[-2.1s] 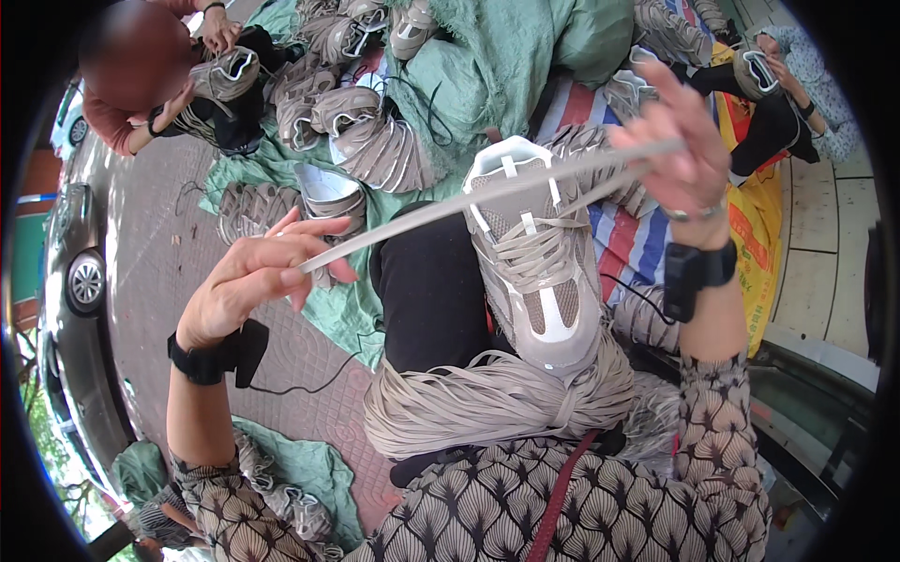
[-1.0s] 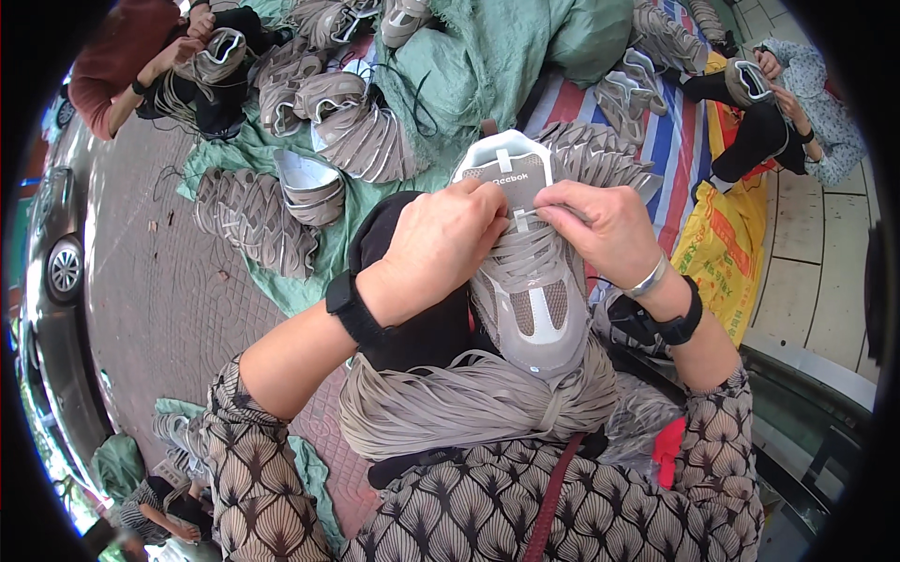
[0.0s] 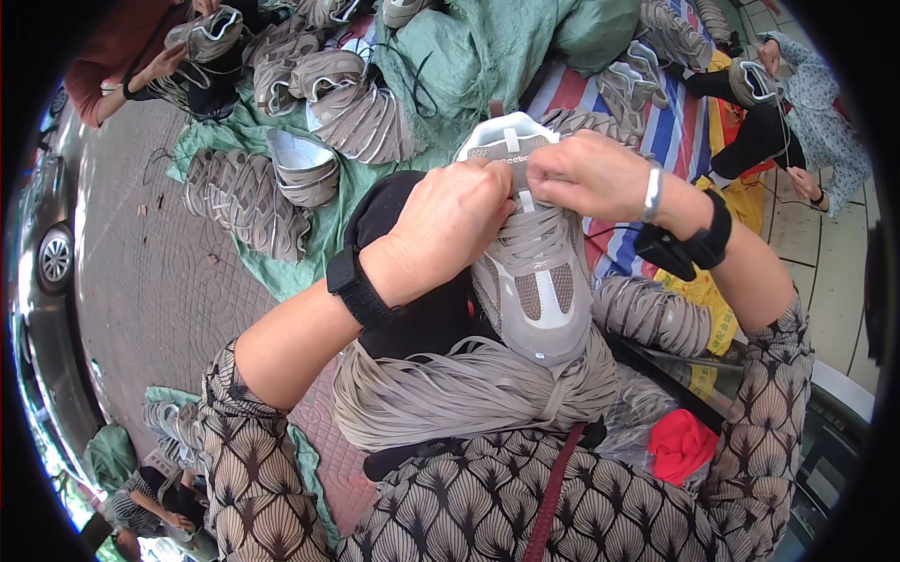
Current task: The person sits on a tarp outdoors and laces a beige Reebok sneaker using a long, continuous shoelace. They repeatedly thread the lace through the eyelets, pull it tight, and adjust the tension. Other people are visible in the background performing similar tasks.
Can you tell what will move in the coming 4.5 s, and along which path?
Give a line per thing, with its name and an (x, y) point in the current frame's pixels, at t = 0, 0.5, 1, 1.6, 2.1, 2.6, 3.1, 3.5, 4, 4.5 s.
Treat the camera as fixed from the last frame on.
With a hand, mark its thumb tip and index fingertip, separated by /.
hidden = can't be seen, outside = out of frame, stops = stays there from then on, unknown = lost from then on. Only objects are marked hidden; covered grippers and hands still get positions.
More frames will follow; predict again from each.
flat beige shoelace: (530, 232) (523, 227) (500, 227) (532, 219) (533, 221) (535, 219) (542, 222) (543, 225) (541, 228) (539, 232)
left hand: (502, 205)/(493, 195) (485, 200)/(476, 188) (198, 324)/(198, 331) (470, 202)/(454, 204) (310, 283)/(310, 306) (235, 344)/(244, 351) (219, 204)/(234, 185) (441, 175)/(451, 165) (448, 201)/(450, 187) (477, 227)/(465, 232)
right hand: (543, 190)/(548, 185) (562, 174)/(566, 149) (586, 250)/(588, 239) (687, 190)/(680, 184) (740, 141)/(739, 130) (772, 216)/(764, 206) (711, 178)/(695, 169) (630, 197)/(609, 188) (605, 200)/(608, 202) (593, 202)/(601, 202)

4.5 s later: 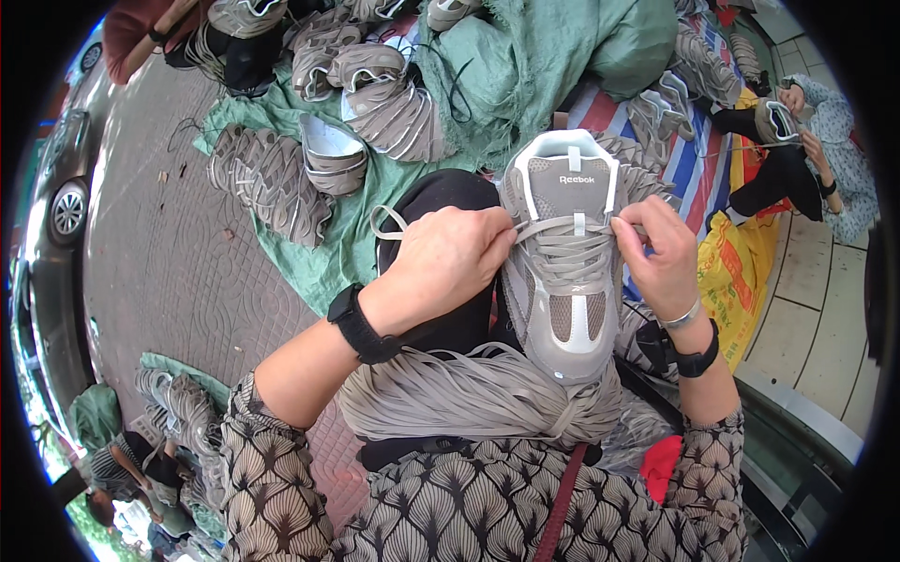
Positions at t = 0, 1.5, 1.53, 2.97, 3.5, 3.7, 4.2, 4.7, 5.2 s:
beige Reebok sneaker: (565, 259) (563, 248) (563, 248) (576, 252) (573, 257) (568, 255) (584, 258) (583, 269) (577, 273)
flat beige shoelace: (567, 246) (551, 231) (549, 233) (589, 218) (584, 244) (577, 239) (577, 235) (578, 263) (575, 258)
left hand: (510, 234)/(496, 237) (568, 14)/(558, 14) (572, 4)/(569, 14) (534, 222)/(541, 205) (538, 263)/(538, 250) (496, 241)/(505, 231) (531, 210)/(551, 200) (615, 229)/(614, 213) (628, 235)/(638, 218)
right hand: (620, 224)/(628, 225) (565, 12)/(555, 28) outside/(572, 15) (661, 86)/(623, 92) (621, 92)/(588, 107) (647, 84)/(612, 103) (642, 62)/(617, 65) (653, 68)/(630, 73) (652, 62)/(630, 71)

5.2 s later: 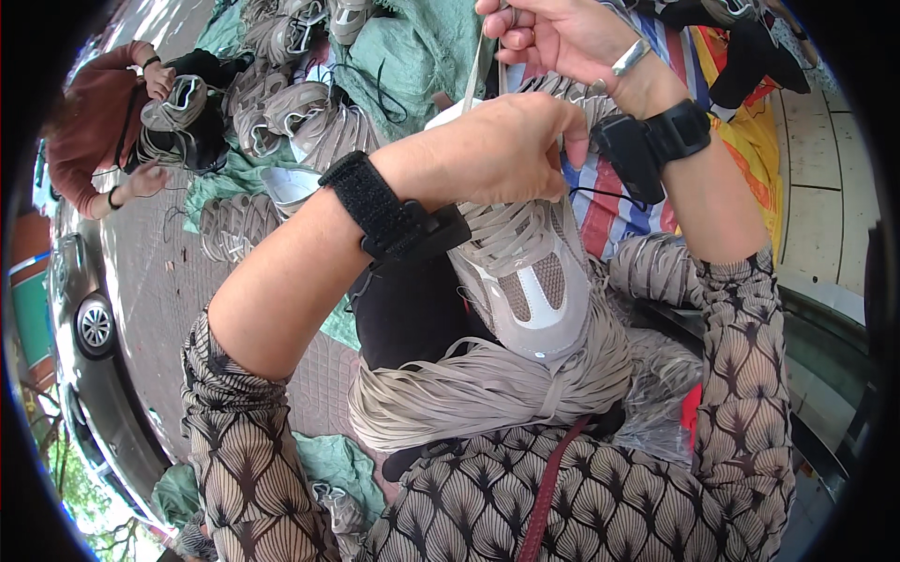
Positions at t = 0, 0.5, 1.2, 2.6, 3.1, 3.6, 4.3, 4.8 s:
beige Reebok sneaker: (517, 242) (523, 240) (525, 236) (506, 231) (506, 231) (506, 231) (502, 229) (495, 232)
flat beige shoelace: (506, 228) (516, 225) (504, 215) (481, 209) (491, 203) (499, 201) (494, 208) (495, 210)
left hand: (559, 181)/(565, 157) (476, 157)/(486, 147) (530, 180)/(519, 173) (372, 12)/(418, 39) (321, 180)/(285, 196) (246, 314)/(255, 321) (421, 222)/(417, 236) (391, 194)/(398, 162)
right hand: outside/(487, 6) outside/(486, 10) outside/(486, 11) (534, 16)/(548, 29) (597, 2)/(561, 35) (777, 135)/(765, 126) (547, 149)/(559, 163) (533, 152)/(549, 151)

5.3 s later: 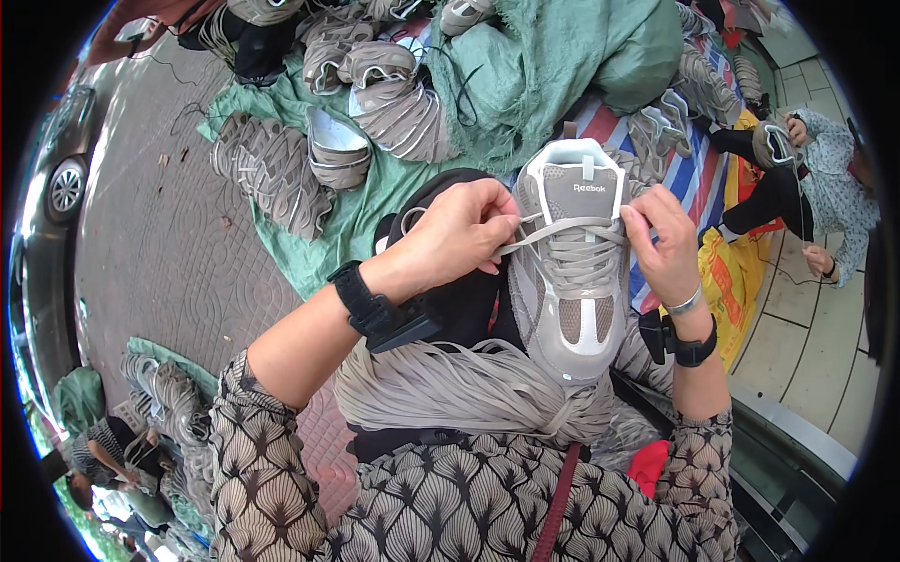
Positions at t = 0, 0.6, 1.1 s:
left hand: (523, 219)/(516, 226) (519, 221)/(506, 229) (511, 211)/(496, 215)
right hand: (628, 212)/(636, 216) (626, 211)/(633, 216) (600, 207)/(605, 190)

